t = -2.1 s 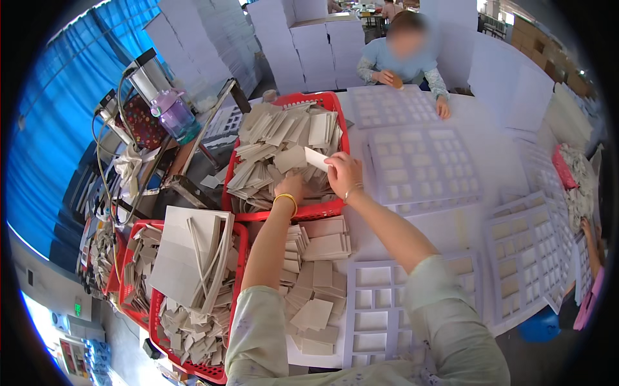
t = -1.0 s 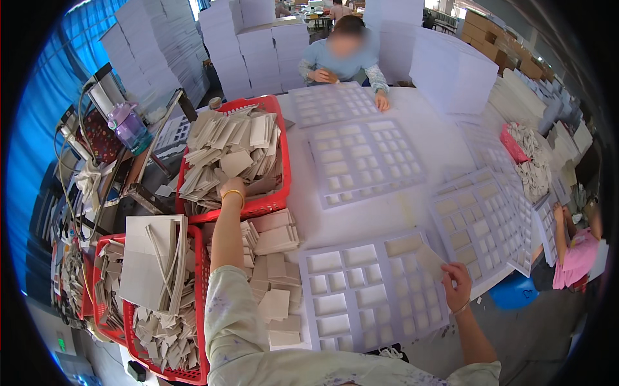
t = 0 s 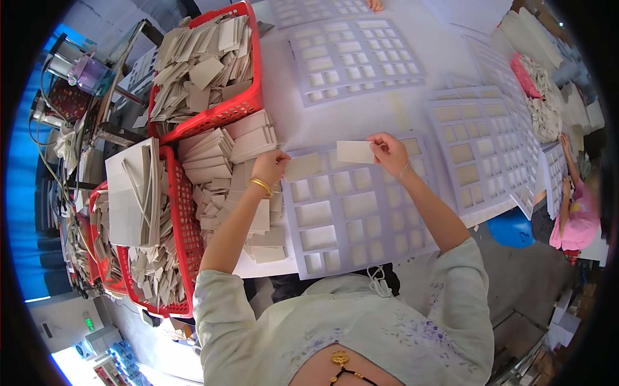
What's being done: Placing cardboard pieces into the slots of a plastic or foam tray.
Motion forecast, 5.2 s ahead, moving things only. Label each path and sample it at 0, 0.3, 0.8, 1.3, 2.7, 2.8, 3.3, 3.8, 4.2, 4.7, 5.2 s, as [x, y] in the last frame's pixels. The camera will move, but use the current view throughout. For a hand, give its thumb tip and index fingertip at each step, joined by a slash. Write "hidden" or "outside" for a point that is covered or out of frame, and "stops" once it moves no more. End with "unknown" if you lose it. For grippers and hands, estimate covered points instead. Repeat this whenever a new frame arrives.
rectangular cardboard piece: [355, 152] [348, 155] stops
small square cardboard piece: hidden hidden hidden hidden [170, 271] [183, 264] [318, 169] [335, 179] [322, 183] [323, 185] hidden
small square cardboard piece: hidden hidden hidden hidden hidden [170, 293] [264, 222] [303, 186] [301, 190] [305, 189] [299, 190]
left hand: [285, 160]/[288, 159] [290, 159]/[292, 158] [297, 172]/[303, 169] [293, 238]/[296, 233] [171, 287]/[166, 287] [169, 289]/[160, 289] [261, 222]/[257, 220] [298, 187]/[297, 180] [294, 183]/[295, 180] [299, 184]/[301, 180] [225, 254]/[225, 249]
right hand: [372, 145]/[369, 141] [363, 145]/[360, 144] [360, 154]/[354, 148] [350, 165]/[342, 163] [185, 259]/[185, 256] [201, 248]/[193, 242] [333, 158]/[332, 147] [348, 174]/[345, 164] [333, 175]/[328, 166] [329, 175]/[323, 172] [331, 180]/[333, 183]

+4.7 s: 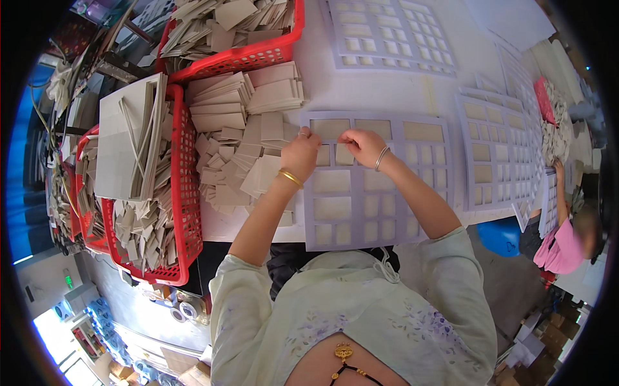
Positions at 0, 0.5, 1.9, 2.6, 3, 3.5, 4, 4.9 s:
small square cardboard piece: hidden hidden hidden [340, 171] [361, 154] stops
small square cardboard piece: hidden hidden hidden [370, 171] [393, 151] [383, 154] stops
left hand: [315, 148]/[317, 145] [228, 218]/[230, 212] [138, 240]/[135, 237] [326, 172]/[317, 168] [352, 147]/[352, 145] [350, 154]/[356, 152] [285, 188]/[293, 183] [273, 190]/[257, 179]
right hand: [347, 144]/[341, 140] [348, 150]/[350, 153] [350, 147]/[351, 149] [382, 162]/[381, 161] [400, 145]/[397, 142] [384, 146]/[383, 143] [385, 158]/[387, 163] [285, 169]/[285, 157]

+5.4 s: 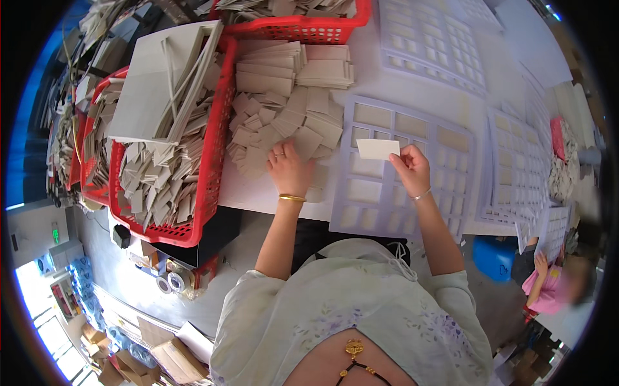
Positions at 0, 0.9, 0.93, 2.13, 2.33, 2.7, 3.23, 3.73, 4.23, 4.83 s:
rectangular cardboard piece: [378, 150] [402, 179] [396, 184] [360, 190] stops
small cardboard piece: hidden hidden hidden hidden hidden hidden [286, 97] [281, 90] [302, 102] [354, 177]
left hand: [312, 162]/[294, 140] [353, 176]/[363, 151] [354, 175]/[362, 150] [291, 175]/[294, 169] [249, 169]/[246, 162] [251, 140]/[249, 134] [262, 127]/[262, 121] [278, 122]/[274, 104] [278, 120]/[274, 97] [341, 161]/[348, 157]
right hand: [389, 156]/[396, 158] [415, 186]/[423, 175] [410, 190]/[417, 179] [372, 195]/[373, 197] [354, 171]/[355, 172] [279, 100]/[285, 95] [298, 100]/[298, 97] [296, 96]/[299, 95] [315, 105]/[319, 103] [364, 180]/[370, 176]

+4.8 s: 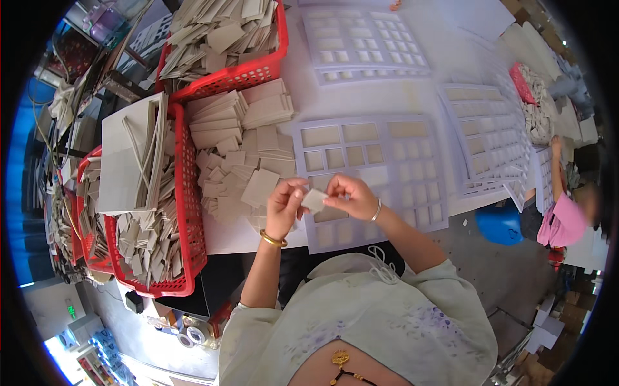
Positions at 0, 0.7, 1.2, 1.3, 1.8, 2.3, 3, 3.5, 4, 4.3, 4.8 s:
rectangular cardboard piece: [360, 131] [360, 131] [360, 131] [360, 131] [360, 131] [360, 131] [358, 112] [478, 102] hidden hidden hidden
rectangular cardboard piece: [320, 136] [320, 136] [320, 136] [320, 136] [320, 136] [320, 136] [332, 128] [461, 103] hidden hidden hidden
small square cardboard piece: [335, 158] [335, 158] [335, 158] [335, 158] [335, 158] [335, 158] [353, 149] hidden hidden hidden hidden
small square cardboard piece: [313, 160] [313, 160] [313, 160] [313, 160] [313, 160] [313, 160] [334, 156] hidden hidden hidden hidden
small square cardboard piece: [355, 155] [355, 155] [355, 155] [355, 155] [355, 155] [355, 155] [370, 140] hidden hidden hidden hidden
small square cardboard piece: [374, 153] [374, 153] [374, 153] [374, 153] [374, 153] [374, 153] [388, 133] hidden hidden hidden hidden
rectangular cardboard piece: [331, 212] [331, 212] [331, 212] [331, 212] [331, 212] [331, 212] [350, 205] [475, 159] hidden hidden hidden
rectangular cardboard piece: [326, 182] [326, 182] [326, 182] [326, 182] [326, 182] [326, 182] [342, 178] [470, 140] hidden hidden hidden
small cardboard piece: [315, 200] [353, 193] [343, 231] [344, 231] [342, 233] [339, 232] [367, 229] hidden hidden hidden hidden
small cardboard piece: hidden [313, 225] [323, 235] [323, 235] [322, 235] [320, 236] [350, 233] hidden hidden hidden hidden
white slotted tray: [372, 179] [372, 179] [372, 179] [372, 179] [372, 179] [372, 179] [402, 162] [488, 139] stops
long cardboard strip: hidden hidden hidden hidden hidden hidden hidden hidden [271, 106] [270, 111] [315, 96]
left hand: [297, 189]/[305, 183] [304, 223]/[305, 216] [318, 226]/[318, 223] [320, 226]/[319, 225] [318, 245]/[323, 238] [318, 253]/[309, 225] [324, 252]/[314, 223] [327, 244]/[318, 221] [323, 234]/[312, 211] [317, 241]/[307, 220] [316, 235]/[309, 215]
right hand: [326, 199]/[331, 194] [361, 197]/[362, 195] [350, 224]/[348, 218] [347, 225]/[345, 219] [347, 234]/[347, 234] [422, 210]/[429, 199] [485, 196]/[484, 190] [547, 163]/[551, 168] [355, 100]/[356, 80] [284, 116]/[280, 95] [338, 104]/[333, 87]

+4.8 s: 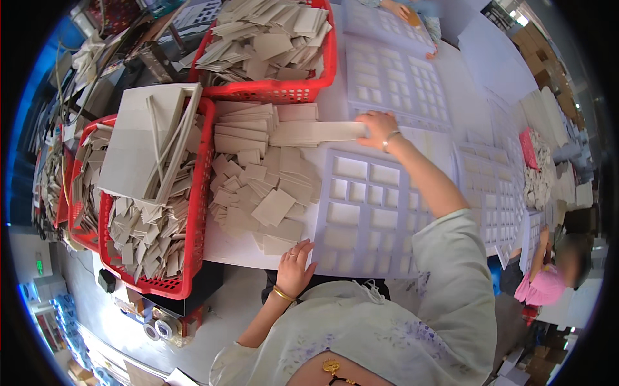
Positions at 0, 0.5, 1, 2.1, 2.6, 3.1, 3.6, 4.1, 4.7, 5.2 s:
long cardboard strip: [341, 130] [426, 185] stops
rectangular cardboard piece: hidden hidden hidden hidden hidden [298, 54] [415, 120] [391, 177] [379, 175] [383, 172]
rectangular cardboard piece: hidden hidden hidden hidden hidden hidden [289, 41] [339, 167] [339, 169] [346, 164]
left hand: [314, 264]/[312, 244] [315, 262]/[317, 242] [313, 262]/[314, 243] [265, 70]/[262, 55] [266, 74]/[265, 68] [269, 59]/[275, 48] [275, 51]/[275, 44] [326, 161]/[325, 159] [326, 158]/[328, 156] [339, 179]/[345, 177]
right hand: [359, 142]/[358, 124] [440, 197]/[441, 184] [430, 193]/[430, 180] [362, 103]/[358, 101] [282, 89]/[279, 85] [304, 63]/[300, 45] [414, 125]/[421, 109] [400, 175]/[405, 171] [384, 173]/[388, 168] [383, 181]/[380, 178]

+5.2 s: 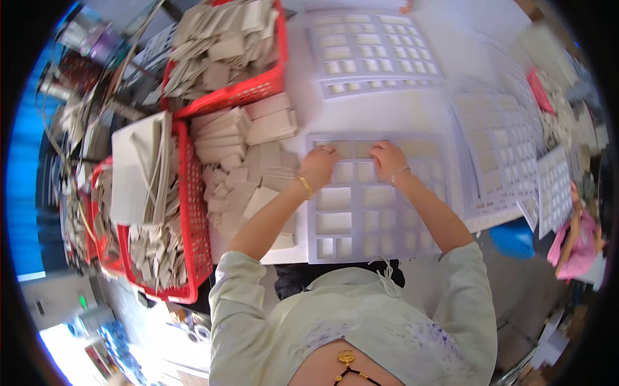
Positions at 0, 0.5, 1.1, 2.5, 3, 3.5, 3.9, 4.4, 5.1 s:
small square cardboard piece: hidden hidden hidden hidden [210, 228] [354, 171] [346, 173] [342, 176] hidden
small square cardboard piece: hidden hidden hidden [146, 253] [147, 264] [319, 178] [322, 174] [322, 178] hidden
left hand: [329, 164]/[335, 160] [286, 223]/[284, 213] [166, 250]/[162, 248] [147, 255]/[146, 256] [150, 268]/[146, 266] [310, 178]/[311, 172] [316, 165]/[317, 163] [315, 177]/[319, 172] [171, 271]/[161, 268]
right hand: [379, 157]/[374, 154] [383, 160]/[376, 156] [182, 238]/[182, 235] [179, 244]/[180, 243] [222, 219]/[222, 213] [366, 169]/[364, 163] [354, 165]/[351, 162] [347, 172]/[345, 171] [250, 201]/[250, 200]

